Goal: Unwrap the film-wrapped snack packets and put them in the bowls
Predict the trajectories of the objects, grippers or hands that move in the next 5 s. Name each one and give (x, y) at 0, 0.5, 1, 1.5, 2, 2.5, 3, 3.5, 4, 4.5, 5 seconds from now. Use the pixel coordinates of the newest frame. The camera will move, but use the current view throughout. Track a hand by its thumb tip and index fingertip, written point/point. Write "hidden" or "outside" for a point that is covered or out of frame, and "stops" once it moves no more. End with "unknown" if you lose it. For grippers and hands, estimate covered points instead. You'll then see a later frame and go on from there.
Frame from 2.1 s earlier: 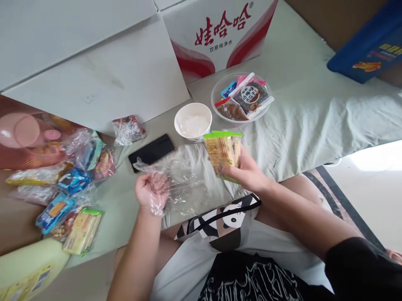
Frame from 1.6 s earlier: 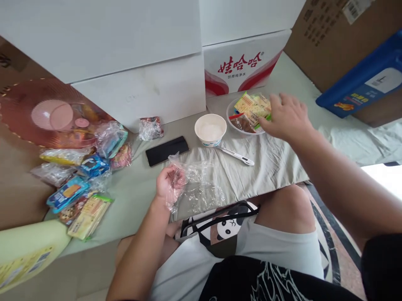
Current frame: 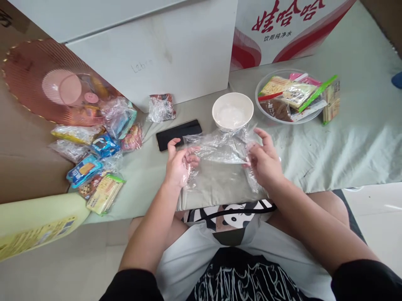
clear plastic film: (219, 152) (217, 162) (211, 157) (210, 158) (212, 159) (211, 160) (211, 163) (210, 163) (210, 163) (211, 163) (211, 159)
left hand: (191, 149)/(181, 142) (184, 153)/(178, 155) (187, 153)/(181, 139) (175, 153)/(178, 152) (177, 150)/(177, 143) (178, 150)/(175, 142) (180, 150)/(180, 147) (183, 152)/(181, 150) (183, 154)/(183, 151) (186, 156)/(185, 153) (184, 158)/(183, 152)
right hand: (247, 145)/(252, 129) (247, 144)/(249, 130) (239, 155)/(234, 156) (250, 145)/(241, 147) (247, 149)/(240, 138) (245, 151)/(239, 140) (243, 153)/(236, 145) (240, 154)/(234, 147) (239, 155)/(233, 147) (239, 155)/(234, 148) (241, 152)/(238, 140)

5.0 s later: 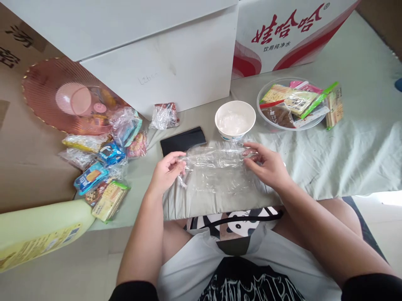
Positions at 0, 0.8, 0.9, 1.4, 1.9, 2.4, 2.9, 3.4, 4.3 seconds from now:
clear plastic film: (215, 166) (211, 179) (213, 184) (217, 173) (213, 170) (228, 205) (225, 162) (237, 138) hidden
left hand: (188, 165)/(187, 159) (178, 160)/(174, 170) (182, 158)/(177, 168) (177, 154)/(205, 153) (218, 176)/(213, 160) (223, 207)/(232, 204) (244, 166)/(227, 151) (229, 136)/(226, 136) (242, 122)/(248, 117)
right hand: (245, 159)/(241, 147) (246, 167)/(244, 174) (247, 166)/(238, 169) (223, 181)/(226, 181) (229, 178)/(220, 169) (248, 176)/(252, 195) (258, 165)/(254, 144) (295, 139)/(286, 148) (355, 102)/(349, 99)

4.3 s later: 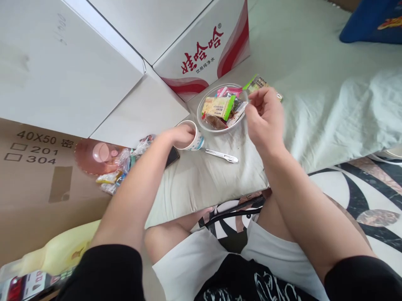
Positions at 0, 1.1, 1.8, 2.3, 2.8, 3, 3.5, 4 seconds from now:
green-edged cracker packet: (259, 85) (194, 111) (217, 122) (221, 125) stops
white paper cup: (190, 136) (190, 136) (190, 136) (190, 136) (190, 136) (190, 136) (219, 99) (271, 10)
clear plastic bowl with snacks: (222, 109) (222, 109) (222, 109) (222, 109) (225, 113) (223, 112) (272, 91) (305, 60)
left hand: (195, 136)/(192, 133) (199, 113)/(192, 106) (213, 127)/(221, 122) (164, 170)/(163, 167) (164, 185)/(163, 180) (177, 172)/(173, 163) (217, 113)/(216, 112) (254, 59)/(255, 40)
right hand: (247, 102)/(246, 100) (273, 101)/(281, 98) (259, 109)/(265, 105) (248, 119)/(258, 121) (234, 128)/(243, 122) (233, 126)/(240, 120) (286, 110)/(285, 104) (323, 71)/(326, 65)

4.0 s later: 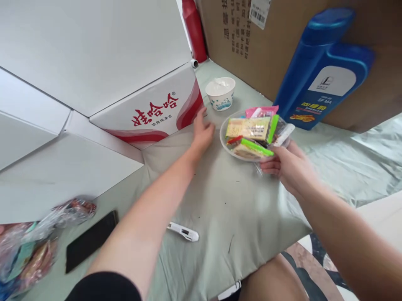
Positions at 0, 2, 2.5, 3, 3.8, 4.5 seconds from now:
clear plastic bowl with snacks: (252, 135) (217, 101) stops
white paper cup: hidden hidden outside outside (74, 237) (107, 206)
white utility knife: (182, 231) (182, 231) (182, 231) (182, 231) (179, 234) (176, 237)
left hand: (212, 123)/(211, 110) outside (59, 295)/(57, 284) (38, 300)/(40, 298) (45, 297)/outside (13, 233)/(26, 227)

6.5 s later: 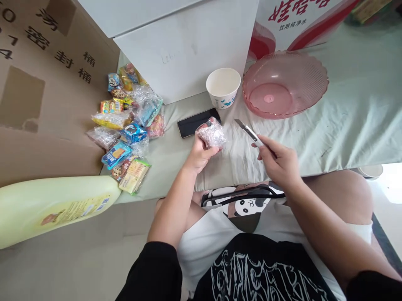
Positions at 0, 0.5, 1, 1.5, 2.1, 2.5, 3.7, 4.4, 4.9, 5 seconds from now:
white utility knife: (251, 135) (268, 139) (281, 138) stops
clear plastic film: (211, 135) (221, 141) (235, 155) (233, 146) (236, 147) (246, 154) (232, 159) (228, 166) (221, 157) (217, 152)
pair of red-brown snack packets: (210, 134) (220, 141) (231, 155) (239, 151) (236, 149) (236, 154) (232, 158) (230, 156) (235, 148) (238, 151)
left hand: (222, 148)/(210, 128) (228, 154)/(216, 135) (225, 147)/(222, 143) (230, 148)/(221, 134) (198, 140)/(188, 136) (223, 149)/(223, 151) (233, 161)/(222, 152) (221, 149)/(220, 155) (217, 144)/(216, 151) (205, 143)/(207, 150)
right hand: (259, 145)/(252, 136) (276, 149)/(273, 139) (249, 165)/(246, 148) (249, 162)/(242, 146) (286, 147)/(275, 137) (274, 152)/(266, 145) (244, 179)/(242, 159) (230, 156)/(235, 145) (239, 144)/(235, 140) (242, 144)/(239, 140)

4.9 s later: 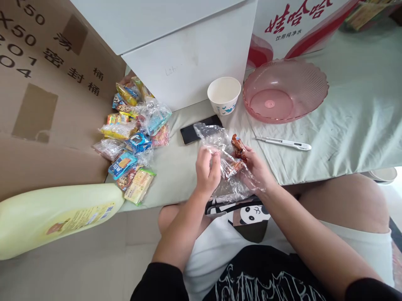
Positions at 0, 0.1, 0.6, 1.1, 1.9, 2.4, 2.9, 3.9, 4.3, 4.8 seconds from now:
clear plastic film: (225, 163) (220, 158) (202, 154) (185, 164) (198, 197) (228, 162) (241, 169) (235, 167) (245, 169) (242, 170)
pair of red-brown snack packets: (238, 154) (242, 156) (227, 164) (255, 149) (276, 104) stops
left hand: (220, 151)/(219, 157) (209, 150)/(210, 157) (187, 142)/(197, 153) (166, 145)/(176, 157) unknown
right hand: (242, 150)/(239, 146) (246, 150)/(242, 145) (232, 159)/(232, 153) (253, 140)/(256, 132) (222, 180)/(218, 175) (251, 166)/(253, 160) (269, 158)/(270, 151) (273, 158)/(277, 149) (281, 156)/(278, 152) (276, 157)/(275, 152)

